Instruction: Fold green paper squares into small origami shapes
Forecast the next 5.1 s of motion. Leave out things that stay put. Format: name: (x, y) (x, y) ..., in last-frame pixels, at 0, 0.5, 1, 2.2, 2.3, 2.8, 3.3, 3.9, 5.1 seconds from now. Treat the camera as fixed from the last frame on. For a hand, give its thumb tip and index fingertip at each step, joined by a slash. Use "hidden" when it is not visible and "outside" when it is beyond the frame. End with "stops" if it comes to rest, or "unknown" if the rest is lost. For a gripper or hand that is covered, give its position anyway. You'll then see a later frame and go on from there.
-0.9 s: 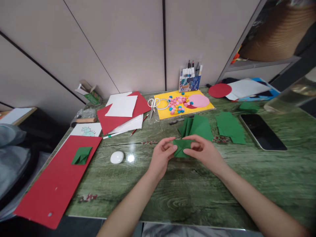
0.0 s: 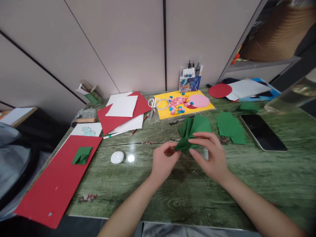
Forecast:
green paper square, partly folded: (183, 145) (182, 148) (183, 149) (180, 153) (179, 153) (179, 155) (183, 154) (182, 151) (180, 150)
left hand: (180, 152)/(182, 147) (180, 148)/(180, 147) (182, 150)/(182, 150) (179, 147)/(177, 145) (179, 147)/(177, 144) (180, 148)/(177, 143) (183, 152)/(183, 144) (187, 155)/(184, 145) (183, 152)/(180, 142)
right hand: (192, 149)/(189, 142) (186, 150)/(186, 150) (184, 152)/(186, 155) (188, 147)/(184, 147) (188, 149)/(184, 148) (186, 153)/(185, 153) (186, 146)/(187, 148) (187, 146)/(186, 146) (185, 147)/(186, 145)

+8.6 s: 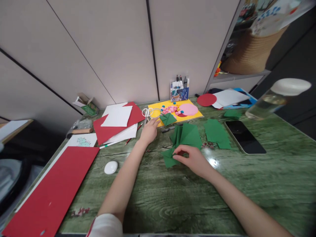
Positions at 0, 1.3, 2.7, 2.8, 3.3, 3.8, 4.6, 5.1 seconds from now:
green paper square, partly folded: (169, 157) (174, 149) (169, 155) (169, 155) (170, 156) (170, 156) (174, 158) (174, 158)
left hand: (155, 128)/(161, 121) (160, 128)/(163, 127) (173, 159)/(168, 152) (173, 159)/(168, 153) (172, 160)/(167, 155) (172, 160)/(168, 154) (171, 157)/(170, 152) (172, 157)/(170, 152)
right hand: (174, 156)/(174, 157) (179, 148)/(179, 148) (174, 153)/(176, 152) (174, 154)/(176, 153) (175, 156)/(176, 154) (175, 155)/(176, 154) (174, 153)/(176, 151) (175, 153)/(177, 151)

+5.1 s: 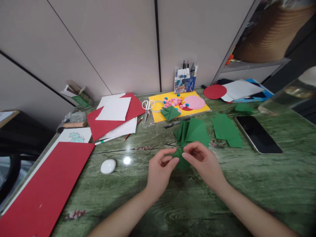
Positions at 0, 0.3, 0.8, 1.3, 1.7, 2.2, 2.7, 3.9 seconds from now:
green paper square, partly folded: (181, 159) (181, 159) (180, 158) (179, 160) (179, 161) (179, 161) (180, 169) (180, 165)
left hand: (179, 159)/(176, 152) (178, 158)/(176, 152) (178, 158)/(177, 154) (176, 157)/(176, 157) (177, 159)/(176, 159) (177, 159)/(177, 160) (176, 157)/(174, 161) (174, 154)/(172, 160)
right hand: (183, 154)/(185, 151) (183, 154)/(186, 152) (182, 156)/(182, 152) (183, 159)/(181, 154) (181, 161)/(181, 161) (181, 160)/(183, 163) (179, 157)/(181, 162) (177, 158)/(181, 163)

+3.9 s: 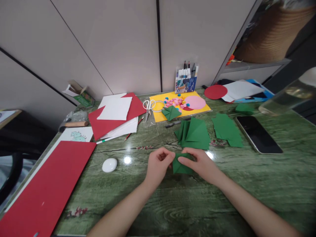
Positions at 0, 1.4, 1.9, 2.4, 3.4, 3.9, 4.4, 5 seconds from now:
green paper square, partly folded: (181, 164) (183, 166) (184, 166) (184, 166) (182, 156) (182, 159) (182, 160) (177, 149)
left hand: (175, 153)/(173, 159) (178, 155)/(176, 163) (180, 159)/(179, 155) (181, 158)/(180, 157) (176, 156)/(172, 152) (177, 157)/(173, 155) (179, 158)/(174, 153) (172, 151)/(168, 144)
right hand: (178, 157)/(182, 162) (181, 153)/(185, 161) (181, 153)/(184, 161) (182, 152)/(183, 161) (179, 153)/(183, 158) (179, 157)/(180, 156) (179, 159)/(182, 160) (179, 159)/(182, 163)

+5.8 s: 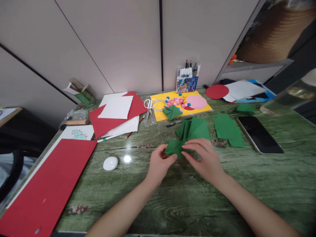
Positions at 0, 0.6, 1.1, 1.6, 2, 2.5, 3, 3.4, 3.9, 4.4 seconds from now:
left hand: (178, 155)/(176, 151) (178, 155)/(176, 151) (176, 154)/(173, 150) (174, 155)/(173, 150) (175, 155)/(173, 151) (173, 153)/(171, 150) (173, 152)/(170, 149) (174, 152)/(171, 149) (176, 154)/(174, 150) (176, 154)/(174, 150)

